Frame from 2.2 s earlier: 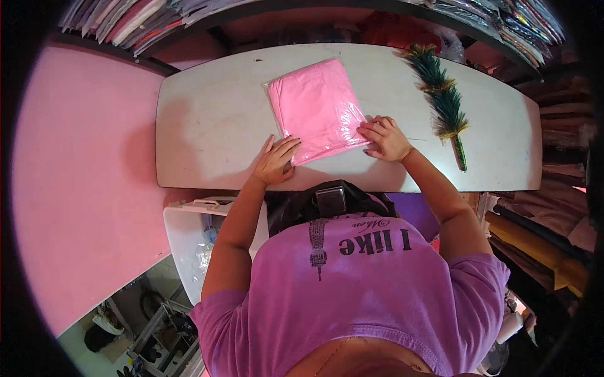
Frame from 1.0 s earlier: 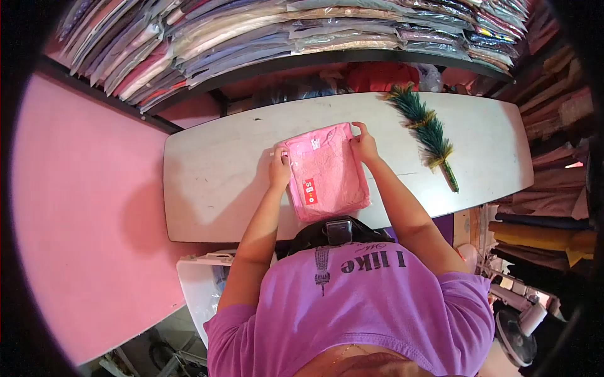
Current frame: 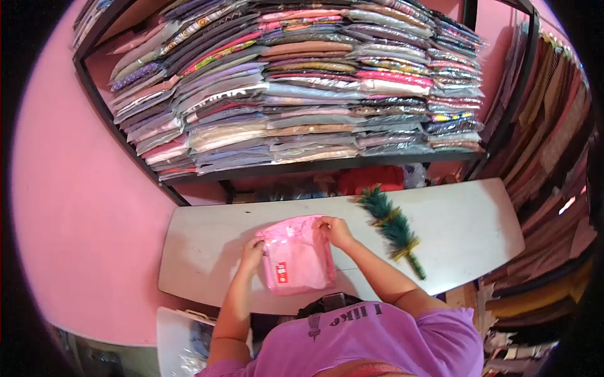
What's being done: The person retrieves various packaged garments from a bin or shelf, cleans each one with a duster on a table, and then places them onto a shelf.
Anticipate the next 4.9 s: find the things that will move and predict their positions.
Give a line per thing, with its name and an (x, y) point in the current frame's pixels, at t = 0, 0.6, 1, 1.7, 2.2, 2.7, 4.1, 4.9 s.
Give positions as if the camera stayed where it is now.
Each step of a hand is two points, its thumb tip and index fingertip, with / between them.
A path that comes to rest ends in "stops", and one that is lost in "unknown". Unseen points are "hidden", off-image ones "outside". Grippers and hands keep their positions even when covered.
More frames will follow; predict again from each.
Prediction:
pink garment in clear plastic bag: (297, 254) (402, 112) (464, 5) outside outside outside hidden hidden
left hand: (263, 242)/(267, 238) (372, 169)/(367, 120) (428, 21)/outside outside outside (387, 32)/(400, 16) (211, 353)/(211, 351) (202, 341)/(196, 339)
right hand: (323, 226)/(317, 226) (408, 158)/(423, 119) (459, 31)/(479, 6) outside outside (430, 30)/(430, 9) (308, 305)/(311, 284) (313, 307)/(316, 284)

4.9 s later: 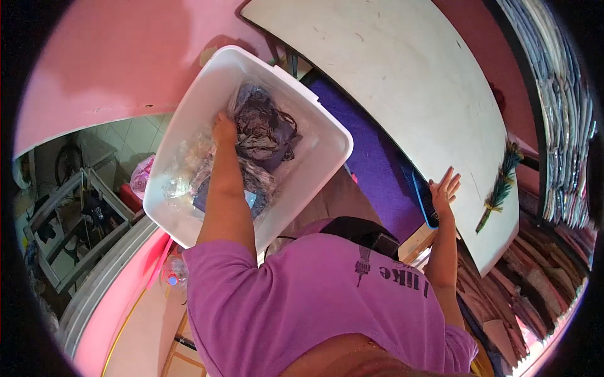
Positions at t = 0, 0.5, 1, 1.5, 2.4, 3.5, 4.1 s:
green and yellow feather duster: (500, 188) (500, 188) (500, 188) (500, 188) (500, 188) (508, 199) (473, 147)
blue buttoned garment in clear plastic bag: (264, 128) (268, 130) (294, 130) (496, 117) (475, 139) (503, 169) (503, 169)
dark dotted garment in clear bag with yellow logo: hidden hidden hidden (430, 124) hidden (399, 62) (397, 63)
left hand: (231, 118)/(222, 111) (228, 124)/(220, 120) (154, 114)/(151, 84) (528, 91)/(499, 59) (424, 100)/(427, 83) (461, 112)/(467, 93) (464, 138)/(472, 115)
right hand: (428, 183)/(452, 168) (428, 181)/(451, 167) (471, 202)/(483, 196) (482, 212)/(491, 210) (477, 186)/(480, 178) (489, 223)/(487, 223) (471, 211)/(474, 203)

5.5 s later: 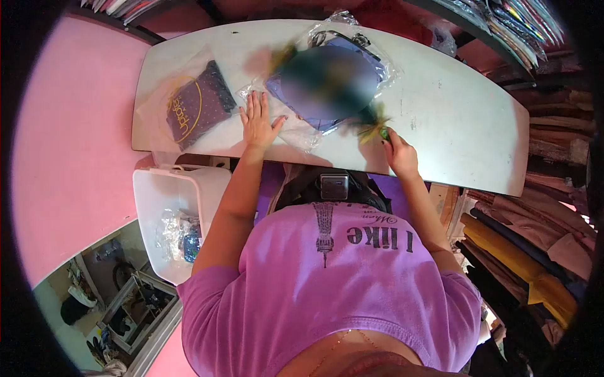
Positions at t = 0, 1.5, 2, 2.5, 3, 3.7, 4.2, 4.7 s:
green and yellow feather duster: (330, 91) (312, 68) (395, 61) (441, 94) (441, 94) (438, 83) (291, 109) (317, 75)
blue buttoned garment in clear plastic bag: (330, 83) (330, 83) (330, 83) (324, 82) (398, 9) (331, 70) stops
left hand: (282, 117)/(264, 94) (290, 134)/(262, 109) (282, 127)/(263, 106) (309, 46)/(303, 41) outside (257, 114)/(239, 104) (220, 124)/(209, 114) (285, 104)/(262, 83)
right hand: (390, 138)/(393, 127) (357, 104)/(360, 95) (408, 110)/(413, 107) (385, 70)/(387, 72) (459, 74)/(466, 75) (428, 133)/(438, 128) (352, 147)/(348, 128) (362, 122)/(360, 105)

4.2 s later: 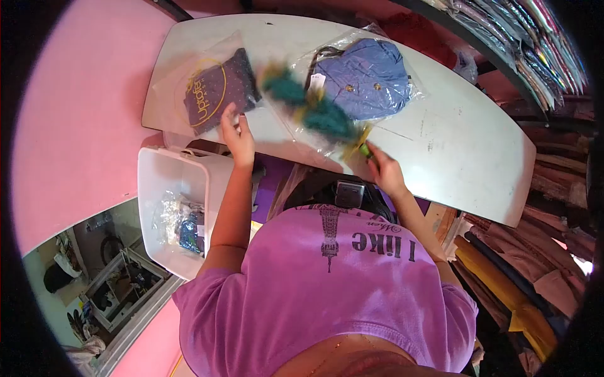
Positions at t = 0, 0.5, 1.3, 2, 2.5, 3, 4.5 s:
green and yellow feather duster: (319, 113) (351, 84) (347, 95) (432, 88) (332, 103) (325, 99) (464, 99)
blue buttoned garment in clear plastic bag: (363, 80) (363, 80) (363, 80) (363, 80) (363, 80) (363, 80) (378, 116)
left hand: (243, 115)/(233, 104) (313, 106)/(293, 81) (316, 113)/(299, 88) (315, 113)/(298, 88) (315, 113)/(298, 88) (313, 114)/(291, 87) (319, 99)/(316, 99)
right hand: (372, 160)/(371, 141) (386, 138)/(387, 121) (395, 146)/(397, 128) (423, 148)/(431, 136) (390, 133)/(389, 119) (376, 143)/(377, 128) (408, 60)/(421, 56)

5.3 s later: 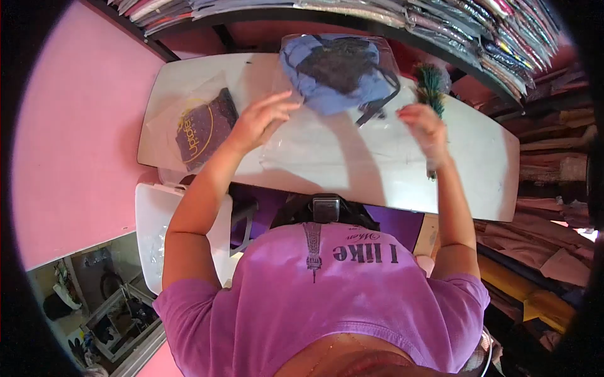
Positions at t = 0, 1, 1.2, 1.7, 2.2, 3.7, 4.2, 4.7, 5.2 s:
blue buttoned garment in clear plastic bag: (338, 75) (327, 115) (327, 115) (327, 111) (334, 101) outside hidden hidden hidden
left hand: (284, 117)/(282, 116) (287, 139)/(300, 127) (283, 135)/(298, 124) (275, 139)/(291, 122) (278, 76)/(279, 78) outside unknown
right hand: (406, 124)/(402, 118) (368, 149)/(359, 137) (373, 154)/(365, 138) (372, 140)/(365, 133) (406, 75)/(402, 77) outside unknown

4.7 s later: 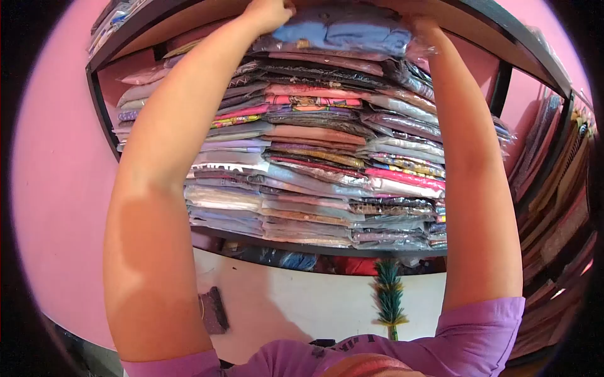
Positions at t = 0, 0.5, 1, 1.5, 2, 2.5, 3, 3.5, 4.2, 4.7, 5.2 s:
green and yellow feather duster: (389, 302) (389, 302) (389, 302) (389, 302) (389, 302) (375, 312) (237, 339) (231, 329) (228, 330) (277, 312) (277, 315)
blue buttoned garment in clear plastic bag: (338, 33) (351, 43) hidden hidden hidden hidden hidden hidden hidden hidden hidden
dark dotted garment in clear bag with yellow logo: (212, 312) (212, 312) (212, 312) (198, 315) (219, 325) (253, 332) (249, 331) (242, 330) stops
left hand: (292, 11)/(290, 7) (306, 38)/(310, 28) (276, 159)/(295, 148) (215, 328)/(201, 317) (251, 342)/(236, 329) (203, 335)/(191, 331) (195, 335)/(196, 334) (171, 329)/(166, 321) (218, 339)/(208, 324) stops
right hand: (401, 20)/(397, 20) (394, 51)/(388, 32) (435, 114)/(427, 94) (404, 341)/(408, 334) (386, 347)/(396, 336) (368, 351)/(369, 346) (268, 374)/(267, 363) (248, 369)/(247, 359) (260, 346)/(257, 336) (297, 349)/(296, 341) (297, 356)/(297, 347)

